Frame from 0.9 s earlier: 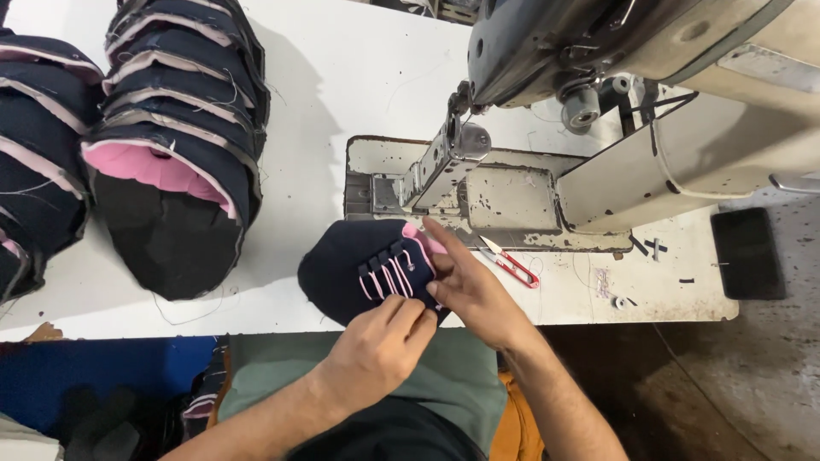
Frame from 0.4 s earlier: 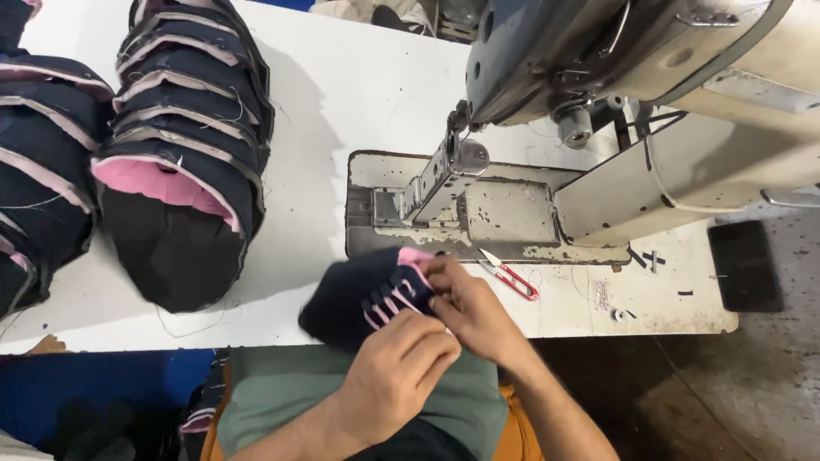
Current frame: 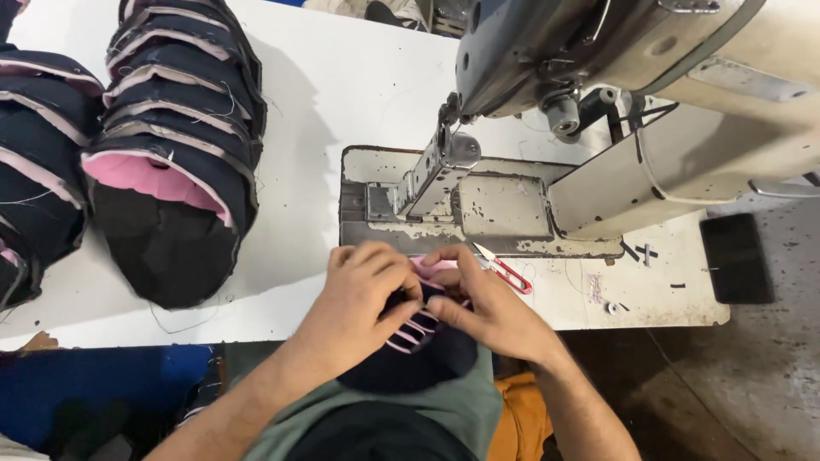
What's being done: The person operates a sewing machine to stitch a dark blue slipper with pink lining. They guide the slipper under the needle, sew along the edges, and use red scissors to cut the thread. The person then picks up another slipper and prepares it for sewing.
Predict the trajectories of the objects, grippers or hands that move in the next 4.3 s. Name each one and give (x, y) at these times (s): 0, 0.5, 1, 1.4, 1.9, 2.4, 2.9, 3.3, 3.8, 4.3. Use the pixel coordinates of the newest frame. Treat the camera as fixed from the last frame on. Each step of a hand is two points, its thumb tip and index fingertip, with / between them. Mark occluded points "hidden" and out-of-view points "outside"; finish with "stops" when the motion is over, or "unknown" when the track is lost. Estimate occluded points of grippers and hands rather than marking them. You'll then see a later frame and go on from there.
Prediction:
dark blue slipper upper with pink laces: (410, 339) (411, 333) (406, 334) (411, 338) (410, 333) (444, 214) (447, 195) (445, 199) (473, 189) (480, 190)
left hand: (416, 310)/(407, 295) (404, 325)/(414, 290) (415, 314)/(416, 293) (408, 311)/(416, 286) (419, 301)/(421, 278) (440, 191)/(432, 183) (434, 153)/(433, 142) (428, 147)/(430, 141) (455, 176)/(436, 158) (456, 174)/(437, 156)
right hand: (437, 310)/(424, 268) (443, 324)/(433, 269) (434, 319)/(430, 276) (435, 316)/(437, 295) (433, 305)/(438, 288) (460, 189)/(479, 147) (464, 164)/(459, 159) (460, 166)/(460, 157) (476, 155)/(484, 133) (483, 143)/(484, 128)

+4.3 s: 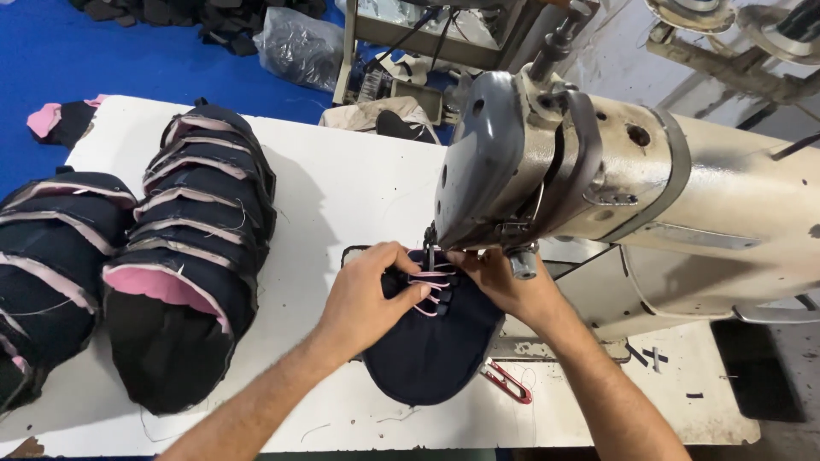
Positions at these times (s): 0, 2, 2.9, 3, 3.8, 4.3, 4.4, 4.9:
dark blue slipper upper with pink laces: (429, 328) (430, 318) (329, 226) (350, 241) (365, 248) stops
left hand: (425, 291)/(408, 274) (420, 293)/(405, 255) (344, 180)/(352, 176) (367, 197)/(370, 196) (344, 404)/(340, 374) (607, 369)/(653, 338) (664, 340)/(726, 317) (649, 354)/(701, 346)

